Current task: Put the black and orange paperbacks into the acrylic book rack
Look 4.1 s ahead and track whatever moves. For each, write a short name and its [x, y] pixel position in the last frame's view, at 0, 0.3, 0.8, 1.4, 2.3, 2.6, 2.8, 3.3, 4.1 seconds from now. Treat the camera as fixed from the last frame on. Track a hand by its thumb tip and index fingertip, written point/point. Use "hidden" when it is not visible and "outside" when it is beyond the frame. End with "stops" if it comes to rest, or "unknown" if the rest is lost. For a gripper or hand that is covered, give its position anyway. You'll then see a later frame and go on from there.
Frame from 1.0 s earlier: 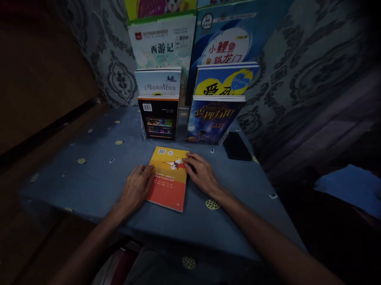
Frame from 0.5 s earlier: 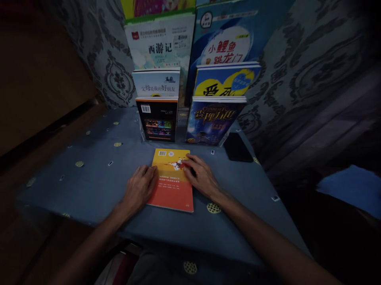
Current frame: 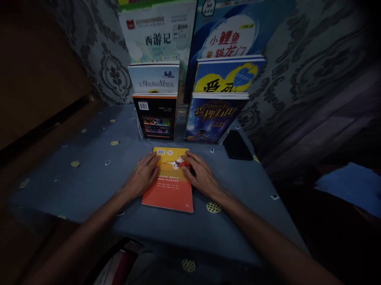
orange paperback: [170, 178] [170, 176] [171, 174] [170, 177] [171, 182] [171, 183] [171, 184] [170, 184] [179, 182]
left hand: [158, 166]/[161, 157] [160, 161]/[163, 153] [160, 161]/[164, 151] [159, 161]/[164, 153] [160, 162]/[166, 154] [160, 163]/[166, 154] [160, 163]/[166, 155] [162, 170]/[166, 167] [168, 177]/[170, 164]
right hand: [184, 167]/[179, 157] [184, 166]/[179, 157] [184, 166]/[180, 157] [183, 169]/[177, 161] [185, 217]/[178, 199] [184, 211]/[177, 200] [184, 207]/[177, 200] [186, 206]/[180, 201] [192, 177]/[187, 166]

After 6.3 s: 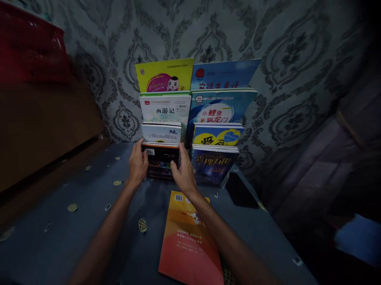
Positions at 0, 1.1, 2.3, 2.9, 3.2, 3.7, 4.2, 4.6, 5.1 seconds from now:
left hand: [145, 150]/[145, 139] [145, 152]/[147, 141] [144, 172]/[142, 156] [178, 204]/[183, 197] [189, 222]/[188, 210] outside/[208, 253] outside/[211, 259] outside/[207, 258] outside/[207, 258]
right hand: [173, 161]/[179, 141] [176, 157]/[175, 141] [197, 189]/[191, 177] [206, 211]/[198, 201] [206, 211]/[199, 200] [206, 211]/[197, 200] [205, 212]/[198, 201] [205, 213]/[199, 201] [204, 229]/[197, 212]

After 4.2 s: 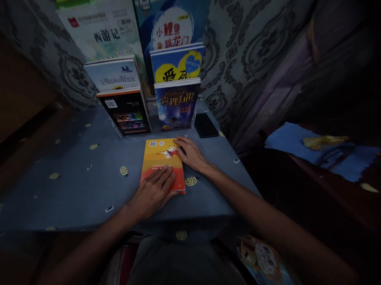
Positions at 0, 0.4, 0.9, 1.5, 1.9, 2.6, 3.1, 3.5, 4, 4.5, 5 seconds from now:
orange paperback: [163, 165] [162, 165] [160, 166] [161, 168] [160, 167] [148, 157] [146, 150] [145, 152] [140, 149] [142, 169] [144, 173]
left hand: [177, 192]/[178, 174] [177, 191]/[176, 174] [175, 189]/[176, 174] [157, 163]/[153, 151] [148, 150]/[145, 142] [143, 147]/[145, 138] [142, 152]/[140, 141] [143, 160]/[142, 150] [140, 160]/[140, 148] [125, 120]/[131, 114] [135, 127]/[139, 122]
right hand: [177, 148]/[171, 141] [176, 148]/[172, 141] [175, 159]/[170, 149] [177, 173]/[172, 159] [172, 167]/[170, 153] [164, 149]/[164, 145] [157, 155]/[158, 146] [159, 152]/[157, 144] [162, 137]/[163, 118] [151, 170]/[148, 160] [156, 172]/[148, 161]

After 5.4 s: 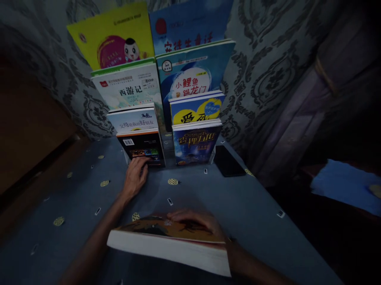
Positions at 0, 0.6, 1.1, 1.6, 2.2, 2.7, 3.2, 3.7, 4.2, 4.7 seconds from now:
orange paperback: [170, 241] [166, 214] [166, 207] [169, 207] [167, 209] [134, 218] [122, 180] [109, 142] [127, 140] [137, 143]
black paperback: [142, 150] [140, 157] [140, 157] [140, 157] [140, 157] [139, 159] [142, 152] [148, 161] [145, 163] [148, 167]
left hand: [146, 165]/[151, 160] [133, 210]/[150, 198] [156, 210]/[155, 199] [157, 207]/[158, 193] [158, 223]/[159, 206] [128, 237]/[129, 218] unknown
right hand: [182, 247]/[169, 221] [173, 223]/[169, 206] [175, 220]/[170, 201] [193, 193]/[184, 187] [191, 217]/[178, 203] [152, 169]/[146, 164] [159, 160]/[151, 155] [160, 161]/[152, 152] [158, 155]/[157, 157] [160, 159]/[158, 158]

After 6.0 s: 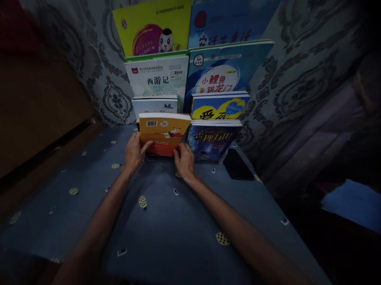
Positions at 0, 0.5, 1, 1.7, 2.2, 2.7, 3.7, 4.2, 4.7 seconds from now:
orange paperback: [163, 135] [159, 134] [155, 141] stops
left hand: [153, 140]/[146, 138] [148, 139]/[141, 142] [145, 142]/[139, 139] [145, 133]/[140, 118] [143, 132]/[142, 119] [143, 134]/[138, 122] [143, 133]/[141, 123] [141, 129]/[140, 124] [141, 128]/[142, 125]
right hand: [176, 150]/[173, 149] [177, 148]/[173, 145] [173, 148]/[171, 138] [170, 138]/[177, 118] [169, 134]/[173, 115] [168, 134]/[173, 117] [167, 133]/[175, 117] [173, 128]/[174, 119] [177, 127]/[173, 120]

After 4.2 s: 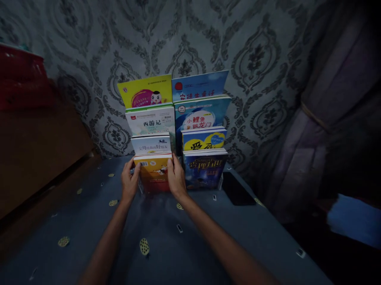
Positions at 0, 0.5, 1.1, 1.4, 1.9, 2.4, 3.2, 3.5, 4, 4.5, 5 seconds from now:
left hand: [139, 163]/[138, 158] [140, 163]/[140, 159] [141, 163]/[132, 153] [190, 183]/[185, 163] [193, 176]/[182, 159] [192, 177]/[183, 161] [194, 179]/[182, 161] [194, 177]/[180, 160] [189, 181]/[188, 163] [134, 147]/[127, 137] [136, 150]/[136, 142]
right hand: [169, 160]/[169, 151] [172, 159]/[168, 152] [171, 166]/[174, 152] [223, 166]/[226, 149] [222, 167]/[221, 156] [219, 168]/[222, 157] [231, 164]/[225, 156] [248, 155]/[231, 147] [252, 158]/[234, 149] [192, 175]/[185, 156] [163, 154]/[168, 141]

